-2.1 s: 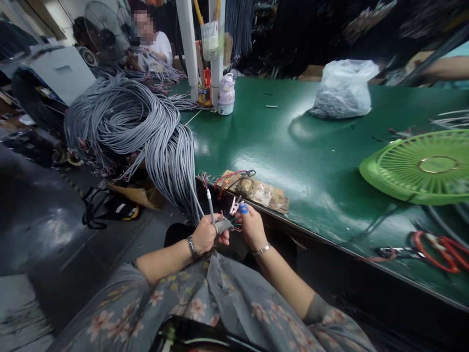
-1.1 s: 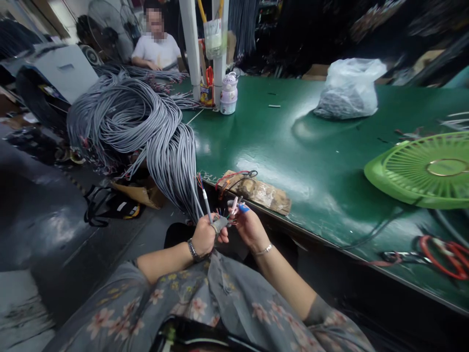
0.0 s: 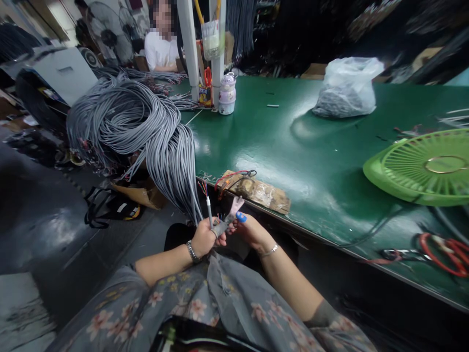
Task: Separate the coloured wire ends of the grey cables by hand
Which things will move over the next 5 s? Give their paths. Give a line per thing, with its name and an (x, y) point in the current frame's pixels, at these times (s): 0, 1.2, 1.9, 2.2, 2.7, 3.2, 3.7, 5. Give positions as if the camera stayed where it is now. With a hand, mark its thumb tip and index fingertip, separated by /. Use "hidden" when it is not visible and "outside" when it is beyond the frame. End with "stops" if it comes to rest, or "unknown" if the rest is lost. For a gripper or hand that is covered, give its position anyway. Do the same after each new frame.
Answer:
left hand: (229, 223)/(222, 230) (229, 229)/(226, 241) (231, 227)/(224, 235) (224, 218)/(222, 228) (227, 223)/(224, 234) (230, 223)/(224, 235) (228, 221)/(225, 230) (228, 221)/(225, 229)
right hand: (236, 213)/(230, 222) (226, 225)/(226, 225) stops

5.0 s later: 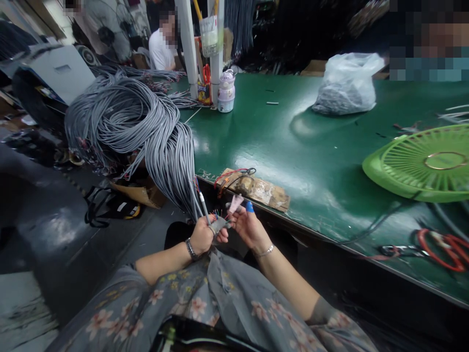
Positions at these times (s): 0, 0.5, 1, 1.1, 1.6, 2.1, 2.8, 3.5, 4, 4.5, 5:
right hand: (246, 202)/(229, 208) (241, 200)/(230, 205) (236, 196)/(232, 202) (237, 196)/(232, 202) (244, 200)/(230, 203) (238, 197)/(228, 204) (228, 219)/(226, 219) (228, 219)/(228, 225) (234, 210)/(231, 214) (243, 197)/(230, 201) (245, 198)/(231, 202)

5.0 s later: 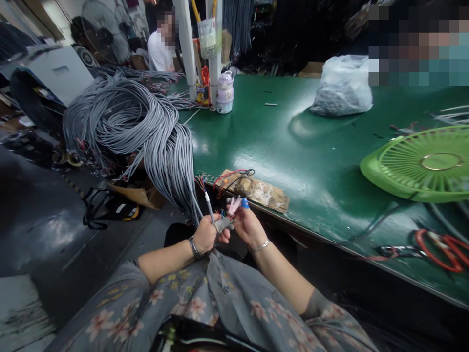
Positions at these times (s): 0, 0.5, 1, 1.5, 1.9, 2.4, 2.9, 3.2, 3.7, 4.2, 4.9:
left hand: (232, 216)/(229, 227) (234, 228)/(226, 234) (230, 218)/(227, 226) (233, 216)/(229, 224) (234, 219)/(228, 226) (236, 218)/(228, 226) (229, 219)/(224, 228) (231, 222)/(223, 229) (230, 222)/(226, 230) (229, 211)/(226, 220) (233, 215)/(227, 223)
right hand: (244, 200)/(230, 203) (229, 224)/(230, 225) (246, 200)/(230, 205) (239, 198)/(231, 207) (238, 197)/(230, 203) (238, 196)/(230, 202) (245, 208)/(231, 214) (230, 223)/(230, 225) (229, 221)/(230, 226) (239, 196)/(229, 203) (236, 197)/(228, 203)

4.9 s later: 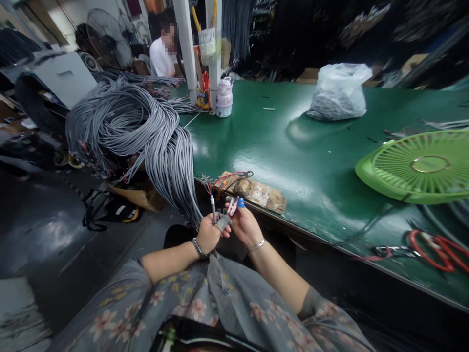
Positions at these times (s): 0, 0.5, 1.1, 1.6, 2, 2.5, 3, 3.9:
grey cable with coloured wire ends: (214, 212) (212, 215) (218, 229) (219, 232) (219, 230) (218, 225) (218, 225) (220, 232)
left hand: (232, 216)/(226, 224) (230, 220)/(227, 227) (222, 239)/(220, 243) (231, 237)/(224, 238) (235, 234)/(225, 239) (227, 223)/(222, 230) (225, 225)/(219, 232) (229, 232)/(221, 240)
right hand: (235, 198)/(228, 204) (243, 198)/(233, 206) (228, 228)/(228, 223) (226, 229)/(227, 226) (223, 224)/(228, 226) (225, 224)/(229, 228) (227, 223)/(230, 229) (227, 226)/(226, 228)

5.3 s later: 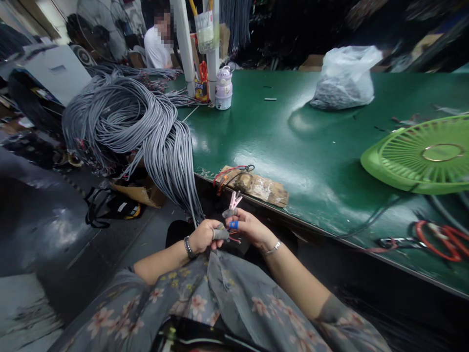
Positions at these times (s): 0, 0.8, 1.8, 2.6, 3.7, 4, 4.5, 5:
grey cable with coloured wire ends: (226, 234) (227, 224) (226, 223) (227, 220) (226, 220) (224, 221) (224, 224) (220, 220)
left hand: (230, 234)/(223, 239) (233, 224)/(227, 227) (232, 222)/(226, 227) (231, 217)/(227, 223) (235, 215)/(228, 221) (232, 218)/(226, 226) (240, 229)/(230, 234) (229, 217)/(223, 224)
right hand: (228, 226)/(226, 217) (238, 198)/(230, 205) (244, 194)/(228, 200) (240, 189)/(230, 197) (238, 193)/(229, 200) (243, 209)/(228, 214) (229, 221)/(230, 223) (229, 218)/(232, 223)

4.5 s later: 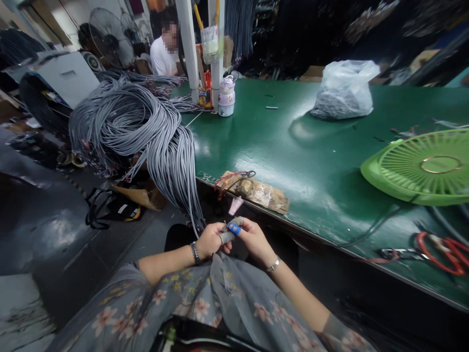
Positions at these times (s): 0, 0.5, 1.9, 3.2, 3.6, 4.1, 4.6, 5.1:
left hand: (241, 234)/(230, 239) (230, 222)/(224, 229) (234, 221)/(231, 227) stops
right hand: (230, 226)/(231, 228) (230, 223)/(233, 228) (239, 197)/(232, 206) (239, 198)/(229, 205) (236, 196)/(231, 204) (243, 195)/(230, 203) (238, 199)/(230, 205) (234, 196)/(231, 203)

